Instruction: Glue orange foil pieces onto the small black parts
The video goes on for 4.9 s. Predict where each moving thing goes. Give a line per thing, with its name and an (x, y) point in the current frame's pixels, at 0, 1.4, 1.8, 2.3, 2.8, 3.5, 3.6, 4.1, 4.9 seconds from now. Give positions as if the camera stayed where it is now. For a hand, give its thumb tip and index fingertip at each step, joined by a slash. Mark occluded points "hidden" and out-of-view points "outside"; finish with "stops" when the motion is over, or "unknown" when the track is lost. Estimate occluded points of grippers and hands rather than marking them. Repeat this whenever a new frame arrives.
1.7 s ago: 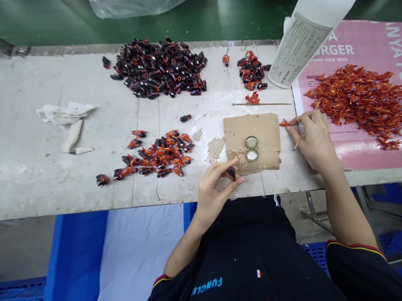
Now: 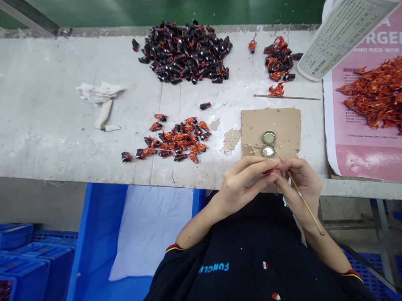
thin wooden glue stick: (299, 192) (288, 185) (284, 188) (280, 186) (289, 181) (342, 170) (330, 166) (325, 152) (341, 140)
small black plastic part: (266, 172) (258, 174) (258, 176) (254, 165) hidden hidden hidden hidden hidden
orange foil piece: (271, 171) (264, 176) (265, 178) (260, 169) hidden hidden hidden hidden hidden
small black plastic part: (205, 106) (205, 106) (205, 106) (205, 106) (205, 106) (221, 114) (220, 129) (232, 161) (251, 159)
left hand: (275, 180)/(283, 163) (269, 185)/(270, 172) (269, 187)/(269, 175) (260, 169)/(261, 166) (193, 136)/(191, 128) (225, 116)/(227, 111) (225, 137)/(229, 125) (241, 171)/(234, 151) (260, 170)/(255, 150)
right hand: (267, 173)/(276, 170) (264, 176)/(262, 171) (267, 175)/(252, 173) (255, 177)/(254, 176) (266, 167)/(268, 172) (323, 160)/(294, 145) (308, 155)/(294, 138) (309, 143)/(303, 138) (345, 131)/(340, 128)

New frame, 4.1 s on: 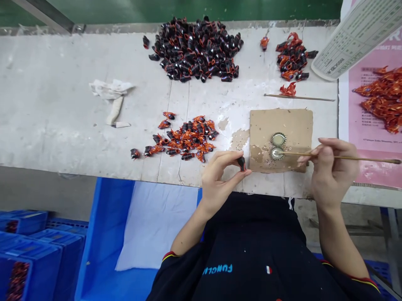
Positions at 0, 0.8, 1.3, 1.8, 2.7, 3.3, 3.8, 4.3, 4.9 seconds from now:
thin wooden glue stick: (340, 157) (360, 145) (374, 141) (398, 131) (374, 139) (346, 152) (348, 155) (330, 145) (327, 143)
small black plastic part: (241, 162) (261, 161) (258, 160) (254, 160) (247, 163) (248, 161) (249, 161) (249, 161) (253, 159)
left hand: (250, 172)/(244, 153) (269, 173)/(265, 152) (267, 171)/(262, 151) (264, 171)/(257, 153) (261, 173)/(251, 155) (260, 171)/(252, 155) (260, 170)/(253, 154) (259, 170)/(253, 154) (262, 168)/(257, 153)
right hand: (323, 147)/(317, 141) (365, 136)/(358, 132) (389, 130)/(381, 124) outside (370, 124)/(367, 123) (318, 144)/(311, 143) (317, 149)/(311, 147) (303, 143)/(293, 143) (298, 143)/(289, 143)

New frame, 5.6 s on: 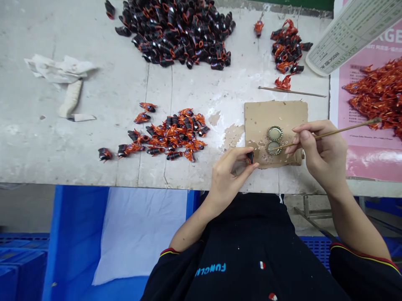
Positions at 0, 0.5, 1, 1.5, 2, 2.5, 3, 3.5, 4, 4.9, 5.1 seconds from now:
thin wooden glue stick: (328, 135) (333, 137) (337, 134) (352, 142) (364, 142) (336, 140) (322, 135) (319, 132) (332, 116) (342, 107) (343, 108)
right hand: (300, 132)/(292, 133) (302, 133)/(293, 134) (304, 130)/(297, 131) (332, 132)/(322, 127) (363, 127)/(348, 120) (306, 135)/(297, 135) (304, 129)/(299, 130) (308, 123)/(305, 122) (316, 109)/(315, 108) (305, 111)/(299, 111) (308, 113)/(299, 112)

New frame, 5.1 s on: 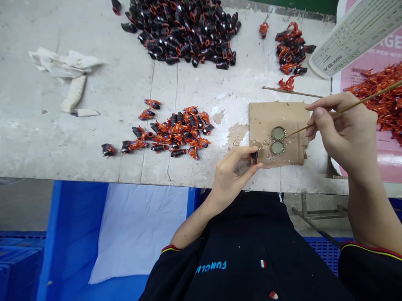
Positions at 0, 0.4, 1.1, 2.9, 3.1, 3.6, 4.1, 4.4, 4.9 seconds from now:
thin wooden glue stick: (345, 109) (350, 109) (345, 130) (352, 145) (340, 145) (339, 146) (336, 142) (338, 143) (340, 144)
right hand: (311, 113)/(303, 112) (319, 109)/(312, 100) (316, 132)/(313, 116) (327, 138)/(329, 121) (308, 141)/(308, 128) (312, 142)/(308, 138) (302, 141)/(300, 140) (308, 140)/(306, 138) (311, 141)/(310, 140)

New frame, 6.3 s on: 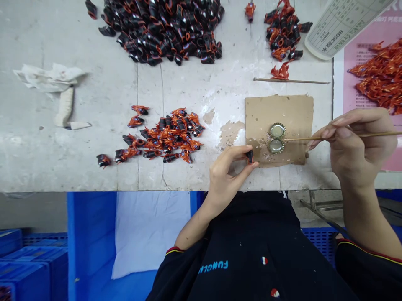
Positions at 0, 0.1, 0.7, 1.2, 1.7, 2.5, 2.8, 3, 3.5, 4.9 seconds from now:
thin wooden glue stick: (349, 136) (351, 136) (350, 127) (349, 120) (356, 120) (374, 123) (368, 125) (367, 127) (371, 134) hidden
left hand: (258, 163)/(253, 149) (257, 163)/(253, 149) (258, 164)/(253, 150) (258, 164)/(254, 150) (257, 163)/(253, 149) (251, 162)/(246, 146) (251, 163)/(248, 145) (251, 163)/(248, 145) (257, 167)/(257, 152) (263, 169)/(266, 155)
right hand: (335, 126)/(334, 122) (342, 125)/(345, 121) unknown

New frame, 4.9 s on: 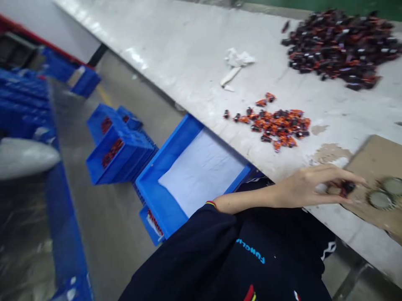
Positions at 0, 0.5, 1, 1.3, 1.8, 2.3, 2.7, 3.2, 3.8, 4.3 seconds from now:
small black plastic part: (347, 187) (348, 188) (349, 188) (369, 201) (368, 203) (371, 201) (369, 199) stops

